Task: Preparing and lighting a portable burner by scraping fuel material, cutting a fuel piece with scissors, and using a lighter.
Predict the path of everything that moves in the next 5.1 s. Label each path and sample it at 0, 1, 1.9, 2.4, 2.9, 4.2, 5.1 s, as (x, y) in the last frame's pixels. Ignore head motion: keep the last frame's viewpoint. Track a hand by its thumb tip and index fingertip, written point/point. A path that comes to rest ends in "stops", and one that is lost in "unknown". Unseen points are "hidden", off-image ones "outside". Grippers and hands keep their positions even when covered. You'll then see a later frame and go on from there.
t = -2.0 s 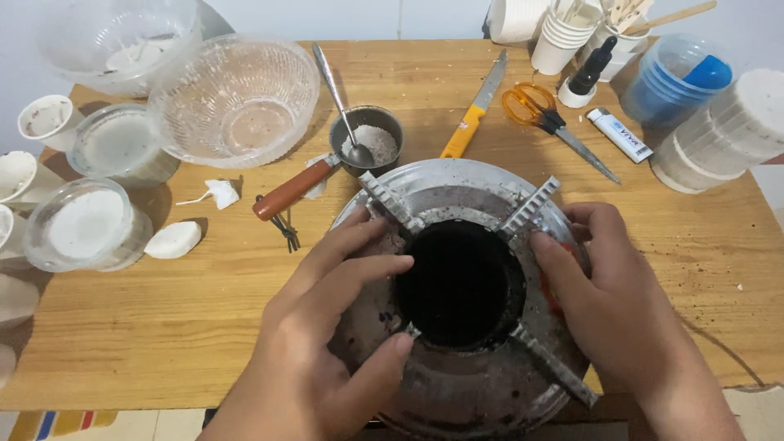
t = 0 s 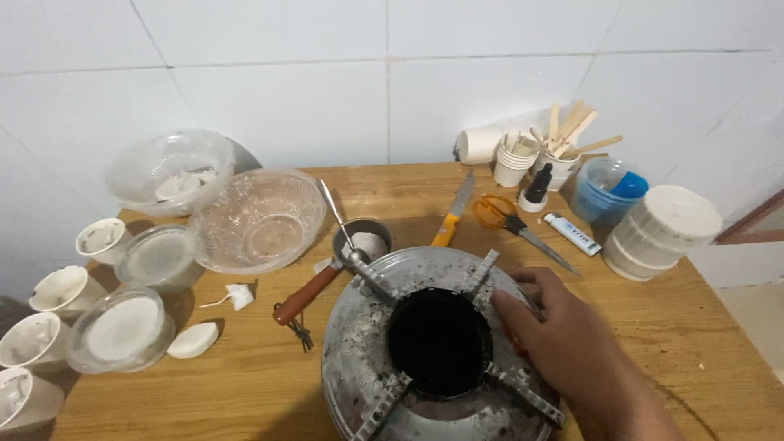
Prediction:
round metal portable burner: (439, 349) (441, 384) (437, 369) (435, 375) (439, 344) (446, 307) (446, 307)
plastic tub of blue fuel gel: (608, 191) (608, 191) (608, 191) (608, 191) (608, 191) hidden (479, 124)
left hand: (352, 427)/(335, 412) (364, 428)/(341, 327) (367, 410)/(351, 319) (349, 385)/(349, 318) (346, 353)/(345, 304) (435, 230)/(399, 210) (485, 208)/outside
right hand: (491, 292)/(503, 281) (545, 335)/(540, 299) (523, 317)/(509, 303) (507, 318)/(495, 305) (496, 267)/(501, 270) (595, 185)/(587, 179) (490, 194)/(508, 190)

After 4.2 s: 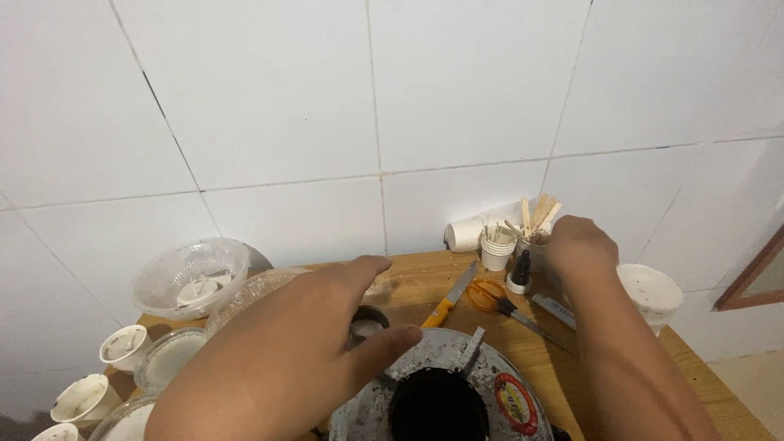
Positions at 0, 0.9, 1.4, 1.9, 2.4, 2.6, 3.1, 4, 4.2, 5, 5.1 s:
plastic tub of blue fuel gel: hidden (458, 228) (420, 229) (407, 238) (418, 248) (424, 253) (432, 256) (427, 248) (429, 248) (434, 256) (433, 260)
orange-handled scissors: (510, 309) (510, 309) (510, 309) (510, 309) (510, 309) (512, 303) (517, 289) (617, 290) (560, 316) (510, 341) (509, 337)
left hand: (420, 328)/(393, 311) (458, 307)/(429, 163) (423, 312)/(401, 157) (404, 307)/(399, 176) (418, 319)/(415, 178) (425, 324)/(421, 184) (430, 338)/(426, 182) (422, 320)/(434, 186) (420, 321)/(436, 186) (431, 328)/(442, 189) (438, 324)/(443, 191)
right hand: (569, 268)/(562, 263) (463, 294)/(475, 291) (458, 289)/(484, 295) (502, 305)/(512, 300) (488, 299)/(491, 294) (484, 298)/(484, 291) (489, 255)/(502, 269) (724, 300)/(707, 250) (586, 311)/(637, 293) (526, 341)/(563, 369) (520, 342)/(560, 362)

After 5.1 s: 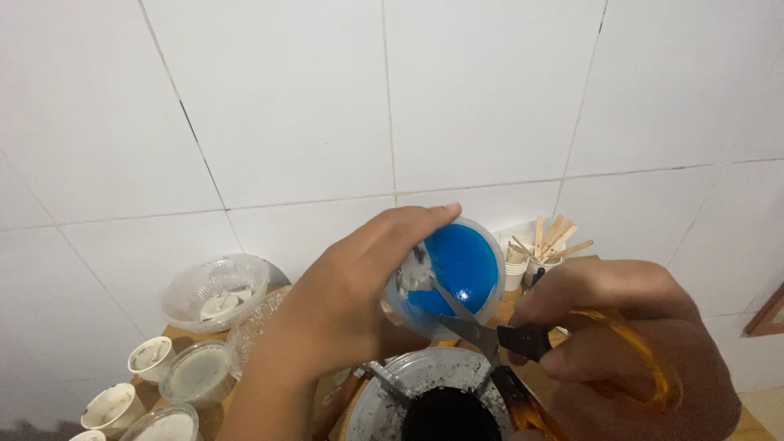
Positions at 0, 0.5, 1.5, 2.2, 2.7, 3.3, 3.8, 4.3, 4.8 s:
plastic tub of blue fuel gel: (446, 277) (435, 266) (429, 267) (434, 275) (435, 278) (446, 288) (449, 288) (448, 281) (445, 260)
orange-handled scissors: (514, 349) (509, 342) (516, 358) (504, 345) (502, 340) (511, 332) (507, 329) (536, 323) (536, 291)
left hand: (450, 339)/(454, 212) (442, 327)/(437, 203) (423, 329)/(436, 206) (444, 329)/(444, 224) (443, 329)/(448, 225) (438, 339)/(461, 236) (432, 345)/(464, 236) (439, 339)/(458, 220) (446, 318)/(445, 207)
right hand: (529, 357)/(566, 376) (503, 382)/(536, 375) (534, 351)/(538, 374) (485, 385)/(534, 370) (494, 376)/(490, 345) (508, 344)/(492, 337) (503, 331)/(488, 349) (527, 301)/(505, 327) (547, 244)/(504, 292)

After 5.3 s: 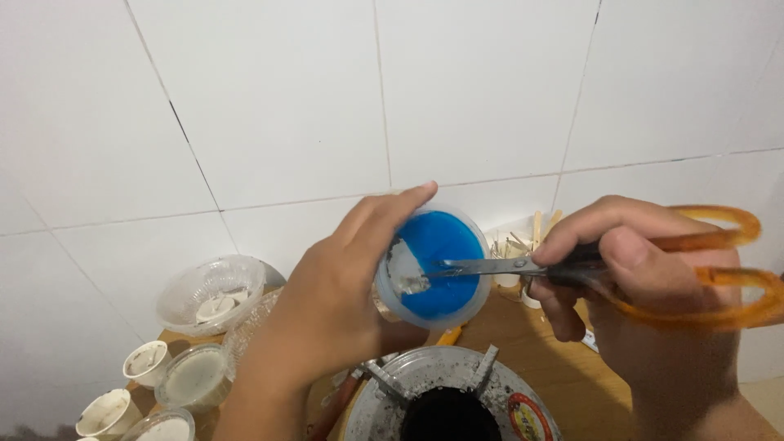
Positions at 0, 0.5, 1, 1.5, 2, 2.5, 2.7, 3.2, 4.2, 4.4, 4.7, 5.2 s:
plastic tub of blue fuel gel: (432, 266) (437, 269) (436, 265) (437, 266) (437, 270) (438, 272) (441, 273) (417, 273) (554, 308) (567, 320) (561, 339) (577, 344)
orange-handled scissors: (576, 266) (559, 306) (549, 316) (548, 320) (544, 321) (540, 324) (538, 323) (618, 221) (726, 196) (714, 207) (691, 233) (644, 236)
cut piece of blue fuel: hidden hidden hidden hidden hidden hidden hidden (469, 233) (633, 224) (638, 232) (631, 256) (603, 266)
left hand: (436, 337)/(430, 190) (427, 310)/(445, 204) (438, 312)/(440, 200) (438, 308)/(440, 203) (442, 314)/(440, 205) (446, 312)/(441, 208) (452, 323)/(443, 208) (426, 326)/(413, 226) (558, 350)/(527, 310) (567, 362)/(531, 320) (537, 369)/(526, 336) (557, 329)/(542, 278)
right hand: (602, 242)/(544, 266) (592, 298)/(551, 302) (563, 328)/(538, 324) (568, 340)/(538, 325) (562, 343)/(536, 330) (555, 343)/(535, 332) (549, 342)/(531, 336) (653, 187)/(610, 212) (747, 177)/(691, 184) (706, 196)/(669, 198) (654, 236)/(628, 231) (611, 248)/(593, 233)

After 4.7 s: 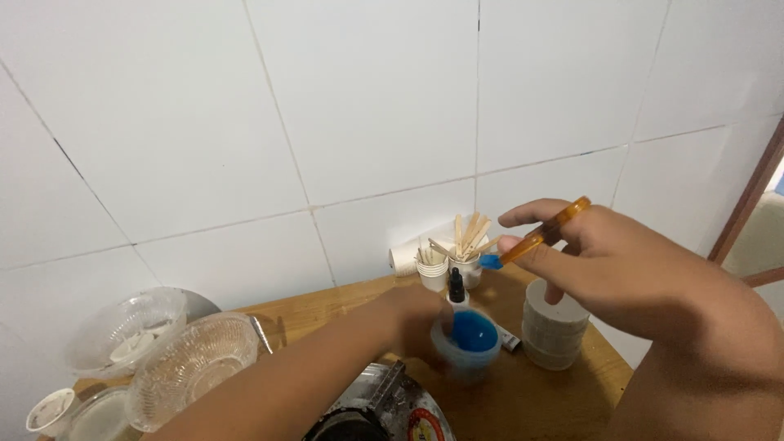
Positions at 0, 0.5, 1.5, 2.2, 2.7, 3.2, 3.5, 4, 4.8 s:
plastic tub of blue fuel gel: (467, 342) (457, 351) hidden (457, 355) (452, 341) (441, 342) (446, 343) (500, 222) (500, 284)
orange-handled scissors: (539, 234) (497, 240) (287, 302) (160, 337) (170, 344) (202, 355) (196, 338) (181, 344) (199, 352)
cut piece of blue fuel: (490, 261) (464, 273) hidden (191, 404) (203, 410) (246, 404) (250, 367) (247, 380) (248, 391)
left hand: (445, 375)/(440, 341) (430, 339)/(432, 286) (243, 323)/(255, 313) (135, 255)/(144, 263) (146, 263)/(155, 289) (167, 287)/(176, 318) (148, 283)/(163, 314) (112, 275)/(122, 307) (145, 281)/(159, 309)
right hand: (499, 241)/(493, 234) (459, 257)/(462, 239) (300, 327)/(338, 347) (429, 333)/(450, 317) (468, 313)/(477, 318) (441, 308)/(440, 318) (449, 310)/(441, 314) (549, 216)/(544, 221) (536, 251)/(570, 265)

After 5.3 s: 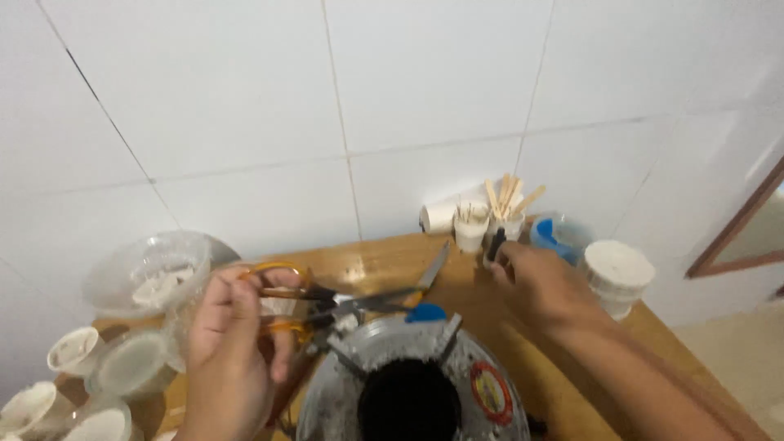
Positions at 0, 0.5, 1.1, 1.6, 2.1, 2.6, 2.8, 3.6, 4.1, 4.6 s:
round metal portable burner: (410, 390) (405, 380) (418, 373) (425, 374) stops
orange-handled scissors: (323, 307) (299, 315) (314, 316) (314, 307) (321, 315) (322, 310) (321, 300) (333, 313) (346, 332) (321, 314)
cut piece of blue fuel: (426, 315) (403, 319) (417, 317) (417, 300) (435, 321) (427, 300) (423, 271) (419, 274) (448, 300) (414, 273)
white lighter: (520, 287) (520, 287) (520, 287) (520, 287) (485, 285) (475, 269) (466, 285) (478, 300) (481, 306) (515, 273)
left hand: (238, 274)/(262, 283) (206, 307)/(240, 297) (242, 309)/(254, 292) (266, 328)/(246, 299) (281, 334)/(263, 296) (280, 331)/(266, 293) (282, 327)/(265, 292) (280, 360)/(273, 346) (270, 334)/(287, 362) (236, 327)/(255, 349)
right hand: (491, 259)/(507, 282) (459, 287)/(444, 319) (457, 299)/(444, 294) (501, 276)/(509, 296) (493, 276)/(504, 291) (502, 254)/(496, 256) (510, 259)/(501, 265) (504, 261)/(510, 304) (485, 276)/(476, 302) (539, 240)/(512, 268)

